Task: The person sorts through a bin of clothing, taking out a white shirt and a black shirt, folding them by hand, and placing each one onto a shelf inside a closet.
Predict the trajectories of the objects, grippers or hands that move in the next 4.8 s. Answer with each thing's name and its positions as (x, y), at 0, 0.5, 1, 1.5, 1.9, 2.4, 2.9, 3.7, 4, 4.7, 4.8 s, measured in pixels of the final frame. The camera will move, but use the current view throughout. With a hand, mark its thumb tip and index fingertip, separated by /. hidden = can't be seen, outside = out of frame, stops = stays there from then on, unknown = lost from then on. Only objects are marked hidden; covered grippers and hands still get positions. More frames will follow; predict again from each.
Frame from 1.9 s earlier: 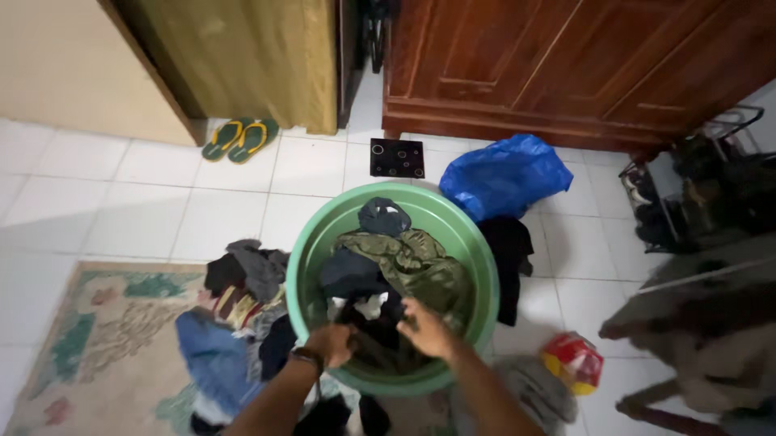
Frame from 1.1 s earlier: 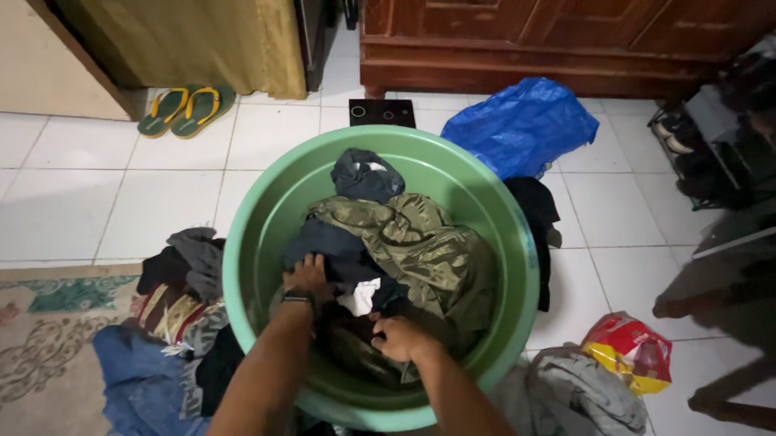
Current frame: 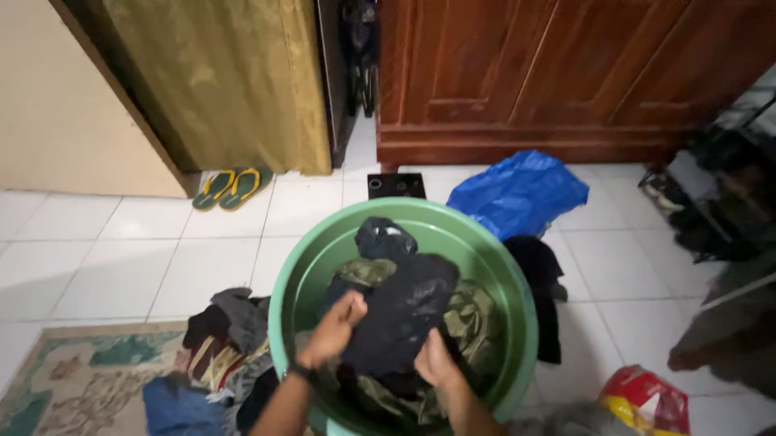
black shirt: (400, 315) (403, 330) (419, 349) (373, 328) (407, 277) (397, 278) (470, 252) outside outside hidden hidden
left hand: (366, 305)/(362, 311) (363, 315)/(391, 307) (392, 325)/(404, 318) (371, 304)/(390, 301) (351, 301)/(360, 350) (365, 283)/(367, 275) (400, 279)/(406, 262) (758, 63)/(710, 61) outside outside outside
right hand: (422, 323)/(406, 317) (366, 355)/(392, 292) (431, 295)/(442, 287) (396, 328)/(390, 298) (440, 283)/(426, 270) (426, 298)/(416, 278) (580, 288)/(489, 272) outside outside unknown

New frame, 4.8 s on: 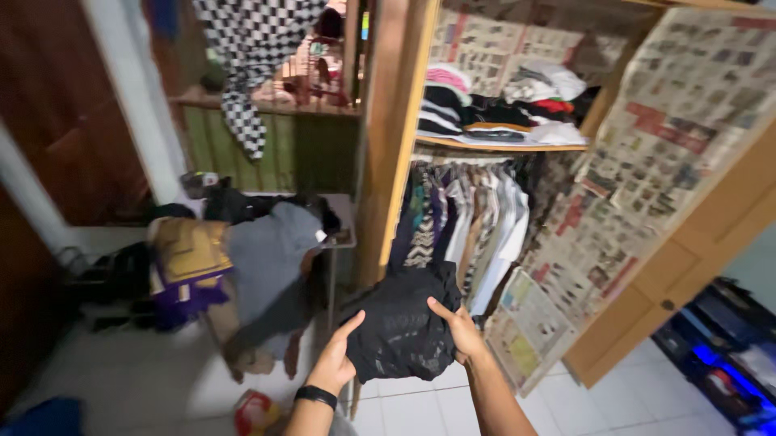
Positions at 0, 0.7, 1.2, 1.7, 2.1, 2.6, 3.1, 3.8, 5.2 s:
black shirt: (400, 325) (557, 277) (637, 276) (722, 294) outside (760, 229) (719, 174) (664, 128) (643, 129)
left hand: (360, 312)/(373, 310) (526, 243)/(534, 251) (607, 229)/(612, 246) (705, 260)/(712, 264) (755, 252)/(739, 249) (743, 212)/(725, 209) (718, 172)/(711, 164) (658, 115)/(646, 117) (641, 111)/(639, 104)
right hand: (431, 300)/(423, 293) (615, 267)/(591, 271) (701, 271)/(677, 275) outside outside outside (758, 165)/(740, 168) (697, 118)/(689, 115) (663, 110)/(660, 104)

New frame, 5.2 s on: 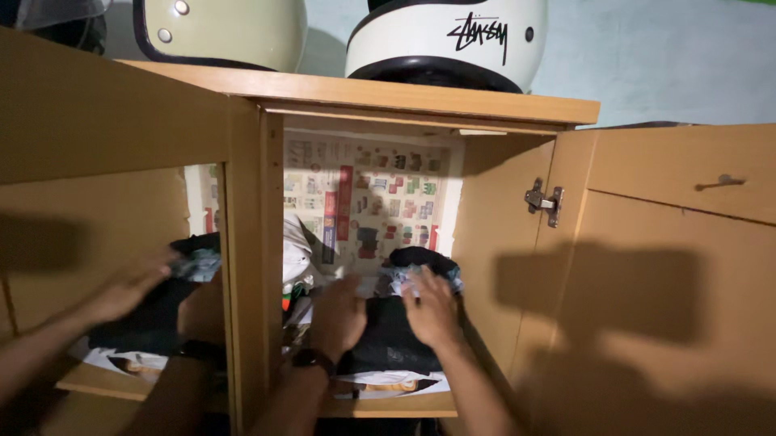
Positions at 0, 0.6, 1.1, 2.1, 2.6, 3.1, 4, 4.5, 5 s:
left hand: (353, 301)/(354, 284) (356, 331)/(350, 313) (359, 346)/(345, 330) outside unknown
right hand: (409, 293)/(416, 277) (402, 325)/(412, 307) (435, 346)/(445, 326) outside unknown

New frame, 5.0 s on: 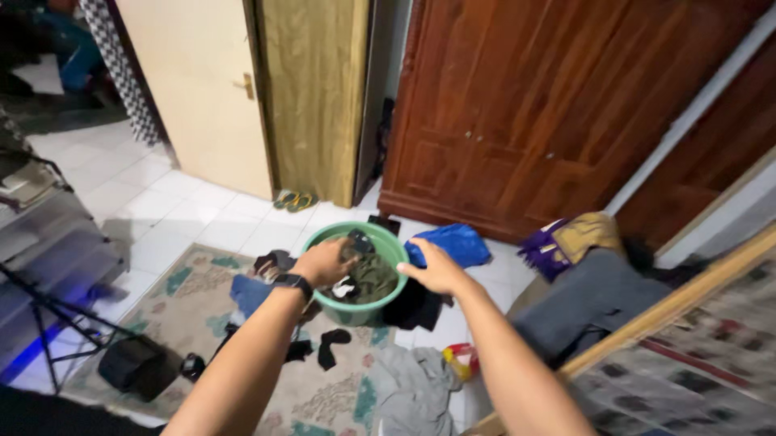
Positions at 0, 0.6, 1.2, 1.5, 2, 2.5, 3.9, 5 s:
white long-sleeved shirt: (344, 287) (344, 287) (344, 287) (344, 287) (344, 287) (344, 287) (323, 273) (352, 194)
left hand: (355, 258)/(350, 240) (318, 186)/(318, 178) (315, 167)/(316, 161) (311, 172)/(316, 165) (304, 222)/(306, 224) (316, 256)/(317, 256) (326, 243)/(322, 247) (335, 201)/(332, 178)
right hand: (400, 267)/(412, 239) (365, 198)/(371, 183) (350, 178)/(354, 168) (346, 184)/(354, 176) (326, 214)/(333, 210) (321, 253)/(326, 248) (326, 256)/(336, 250) (356, 166)/(349, 162)

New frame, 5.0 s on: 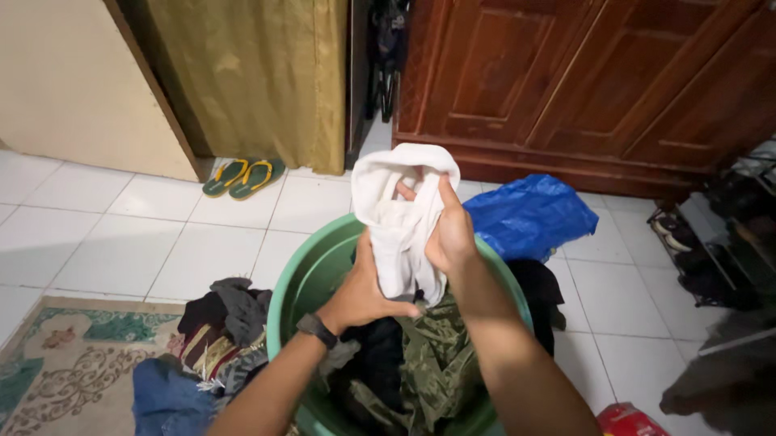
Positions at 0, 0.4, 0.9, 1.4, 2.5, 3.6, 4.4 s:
white long-sleeved shirt: (405, 224) (396, 254) (393, 255) (412, 265) (400, 210) (410, 207) (391, 245)
left hand: (407, 297)/(370, 223) (340, 217)/(347, 213) (363, 210)/(368, 198) (380, 299)/(401, 268) (304, 104)/(301, 111) (310, 95)/(310, 113) (306, 93)/(286, 150)
right hand: (440, 177)/(407, 168) (466, 190)/(459, 185) (406, 209)/(396, 203) (474, 163)/(456, 150) (586, 45)/(565, 45) (570, 73)/(563, 99) (519, 97)/(528, 121)

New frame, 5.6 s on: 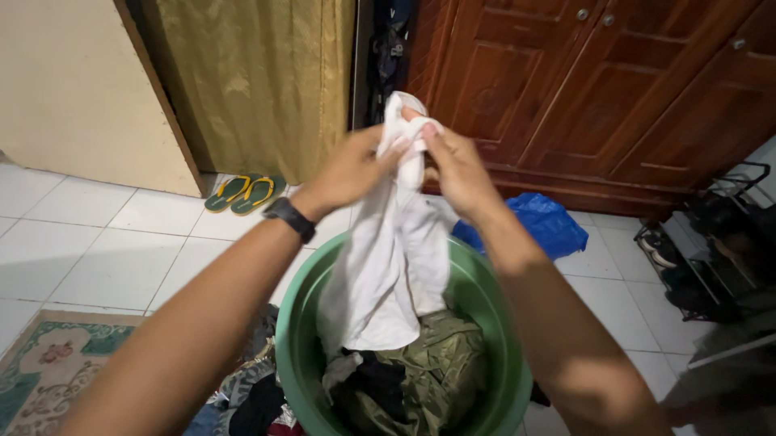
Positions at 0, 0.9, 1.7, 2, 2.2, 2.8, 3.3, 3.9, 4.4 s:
white long-sleeved shirt: (388, 242) (315, 207) hidden hidden hidden hidden hidden hidden hidden
left hand: (402, 145)/(402, 135) (151, 115)/(175, 73) unknown
right hand: (431, 128)/(413, 127) (368, 102)/(374, 106) unknown

